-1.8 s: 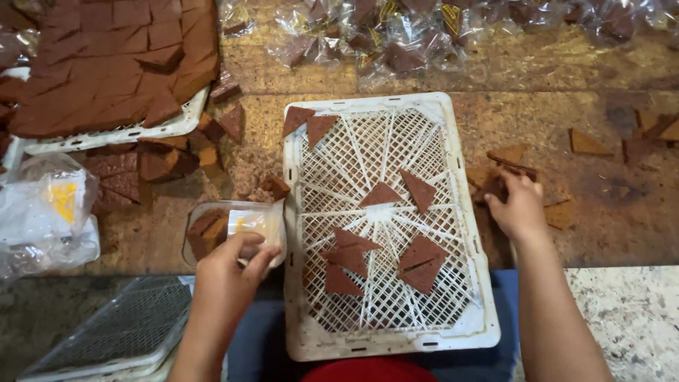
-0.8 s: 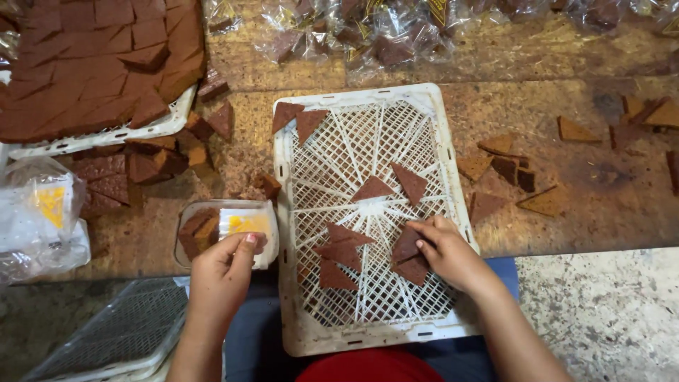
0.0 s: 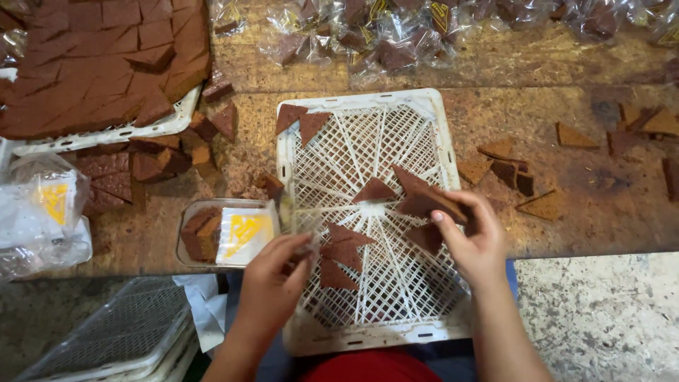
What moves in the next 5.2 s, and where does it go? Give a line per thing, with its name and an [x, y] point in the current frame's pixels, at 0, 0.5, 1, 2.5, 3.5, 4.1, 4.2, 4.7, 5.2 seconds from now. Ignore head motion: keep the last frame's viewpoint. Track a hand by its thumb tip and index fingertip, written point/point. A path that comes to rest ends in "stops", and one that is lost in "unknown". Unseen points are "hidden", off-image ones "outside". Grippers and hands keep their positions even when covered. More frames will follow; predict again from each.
dark brown triangular cake slice: [435, 199] [338, 256] hidden hidden hidden hidden hidden hidden hidden
reddish-brown triangular cake slice: [420, 206] [335, 262] hidden hidden hidden hidden hidden hidden hidden
reddish-brown triangular cake slice: [426, 238] [399, 262] [370, 288] stops
reddish-brown triangular cake slice: [406, 178] [406, 178] [406, 178] [406, 178] [401, 194] [349, 249] [333, 226] hidden hidden
reddish-brown triangular cake slice: [373, 191] [373, 191] [373, 191] [373, 191] [373, 191] [373, 191] [373, 191] [373, 191] [359, 198]
orange-brown triangular cake slice: [473, 170] [473, 170] [473, 170] [473, 170] [473, 170] [473, 170] [473, 170] [488, 174] [363, 186]
clear plastic wrapper with yellow print: [315, 228] [324, 247] [307, 262] [468, 92] hidden hidden hidden hidden hidden
clear plastic wrapper with yellow print: [245, 235] [245, 235] [245, 235] [246, 224] [246, 224] [333, 234] [337, 223] hidden hidden
left hand: [308, 257]/[312, 237] [317, 271]/[329, 227] [329, 272]/[345, 239] [277, 251]/[279, 230] [254, 251]/[268, 238] [334, 261]/[344, 218] [355, 290]/[377, 251] [276, 255]/[267, 252] [280, 252]/[279, 234]
right hand: [436, 217]/[446, 199] [353, 276]/[351, 255] [341, 281]/[328, 254] [482, 181]/[502, 146] [418, 204]/[414, 188] [355, 273]/[344, 245] [370, 258]/[370, 234] [482, 192]/[488, 168] [376, 195]/[367, 178]

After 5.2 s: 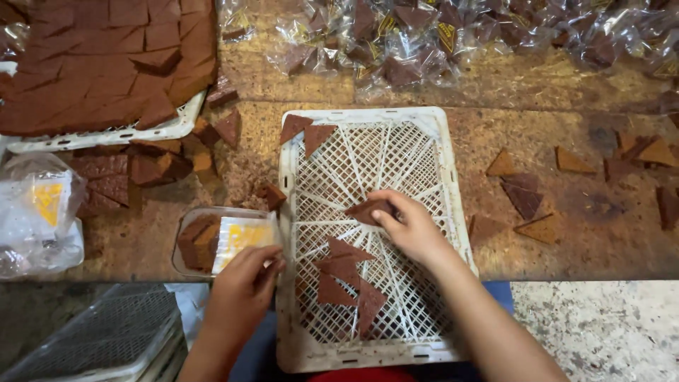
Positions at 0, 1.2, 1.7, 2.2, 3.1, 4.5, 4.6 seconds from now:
orange-brown triangular cake slice: [371, 207] [389, 293] hidden hidden hidden hidden hidden
reddish-brown triangular cake slice: [484, 228] [484, 228] [490, 233] [338, 264] [366, 265] hidden hidden
reddish-brown triangular cake slice: [341, 267] [341, 267] [341, 267] [340, 273] [362, 273] hidden hidden
dark brown triangular cake slice: [521, 181] [521, 181] [521, 181] [521, 181] [521, 181] [431, 215] [396, 243]
clear plastic wrapper with yellow print: [250, 238] [385, 307] hidden hidden hidden hidden hidden
clear plastic wrapper with yellow print: hidden [242, 245] [248, 240] [248, 239] [313, 251] hidden hidden
left hand: [280, 265]/[280, 247] [345, 310]/[375, 287] [261, 264]/[261, 250] [270, 257]/[272, 257] [306, 289]/[320, 243] [260, 265]/[267, 251] [261, 265]/[270, 252]
right hand: [379, 212]/[370, 194] [407, 277]/[377, 271] [482, 234]/[496, 228] [348, 275]/[349, 258] [376, 281]/[377, 261] [439, 224]/[426, 220] [407, 234]/[390, 236]

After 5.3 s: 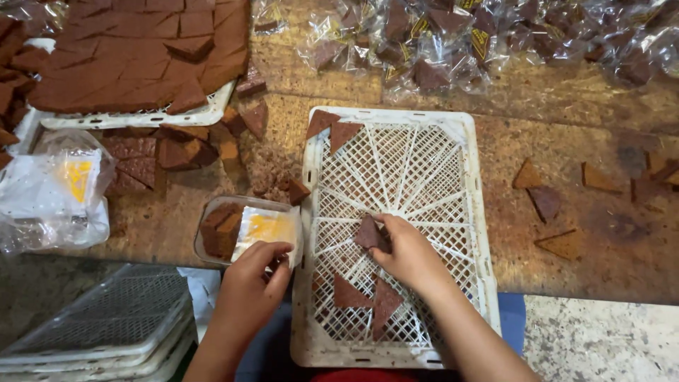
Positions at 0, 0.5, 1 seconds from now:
reddish-brown triangular cake slice: [368, 238] [360, 253] [353, 243]
dark brown triangular cake slice: [371, 231] [365, 238] [353, 237]
clear plastic wrapper with yellow print: [268, 230] [323, 234] [357, 248]
left hand: [283, 265]/[291, 251] [301, 282]/[319, 242] [373, 299]/[383, 269]
right hand: [372, 253]/[371, 219] [359, 257]/[360, 234] [374, 265]/[372, 243]

